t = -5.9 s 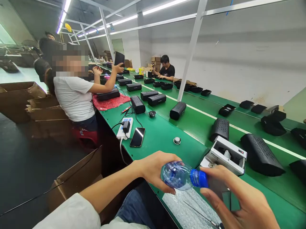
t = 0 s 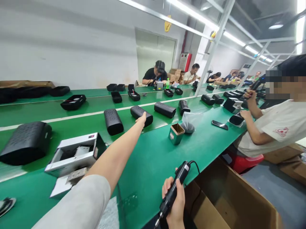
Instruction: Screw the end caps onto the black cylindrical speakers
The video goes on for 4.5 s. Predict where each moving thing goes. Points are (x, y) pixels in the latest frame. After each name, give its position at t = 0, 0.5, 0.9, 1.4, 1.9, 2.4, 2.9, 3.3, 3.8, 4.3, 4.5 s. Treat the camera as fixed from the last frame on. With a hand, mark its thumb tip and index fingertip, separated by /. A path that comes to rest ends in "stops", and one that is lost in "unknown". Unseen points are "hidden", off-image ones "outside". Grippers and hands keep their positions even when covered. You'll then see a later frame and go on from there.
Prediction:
black electric screwdriver: (174, 190) (176, 184) (191, 198) (221, 217) (149, 191) (33, 126) (47, 129) outside outside (13, 198) (19, 197)
black cylindrical speaker: hidden (144, 119) (124, 189) outside outside outside outside outside outside outside outside
right hand: (178, 177)/(173, 179) (175, 178)/(175, 172) (199, 205)/(187, 194) outside/(216, 204) (103, 184)/(94, 188) outside outside/(16, 143) unknown

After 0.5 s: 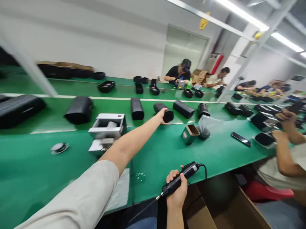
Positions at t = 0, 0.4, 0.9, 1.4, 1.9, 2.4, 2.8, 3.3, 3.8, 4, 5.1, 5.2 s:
black electric screwdriver: (180, 179) (194, 196) (223, 221) (166, 168) (98, 96) (102, 101) (60, 125) (52, 127) (80, 140) (81, 141) (100, 101) (98, 100)
black cylindrical speaker: (164, 112) (145, 160) (96, 189) (73, 209) (79, 200) (73, 200) (61, 200) (57, 202) (50, 203) (55, 203) (72, 201) (72, 201)
left hand: (171, 111)/(170, 114) (137, 174)/(139, 154) (74, 203)/(91, 174) outside/(64, 185) (72, 228)/(70, 177) outside/(74, 176) outside/(73, 175) outside/(75, 179) outside/(77, 183) outside/(78, 181) (73, 228)/(78, 178) (74, 228)/(78, 178)
right hand: (181, 172)/(182, 167) (202, 202)/(191, 190) outside/(223, 204) (143, 144)/(142, 142) (43, 105)/(69, 111) (58, 106)/(84, 106) outside outside outside outside/(2, 157) (54, 105)/(81, 109) (47, 105)/(80, 108)

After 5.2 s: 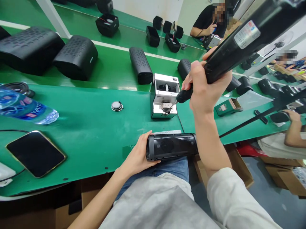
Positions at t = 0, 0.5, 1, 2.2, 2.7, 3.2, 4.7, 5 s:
black electric screwdriver: (229, 52) (221, 53) (236, 92) (257, 83) (228, 53) (231, 53) (241, 110) (296, 95)
right hand: (199, 51)/(200, 61) (192, 53)/(196, 59) (212, 87)/(230, 75) (207, 85)/(227, 72) (205, 45)/(205, 57) (196, 44)/(205, 59) (202, 113)/(214, 111) (237, 89)/(262, 80)

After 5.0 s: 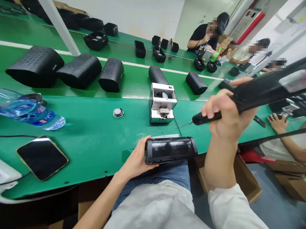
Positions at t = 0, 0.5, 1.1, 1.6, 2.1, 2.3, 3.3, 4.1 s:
black electric screwdriver: (251, 95) (212, 70) (219, 74) (271, 104) (233, 73) (253, 81) (194, 61) (206, 80)
right hand: (212, 93)/(229, 86) (190, 73)/(194, 70) (196, 77)/(199, 78) (244, 94)/(257, 94) (227, 63)/(230, 63) (231, 68)/(249, 62) (171, 67)/(175, 66) (188, 79)/(196, 75)

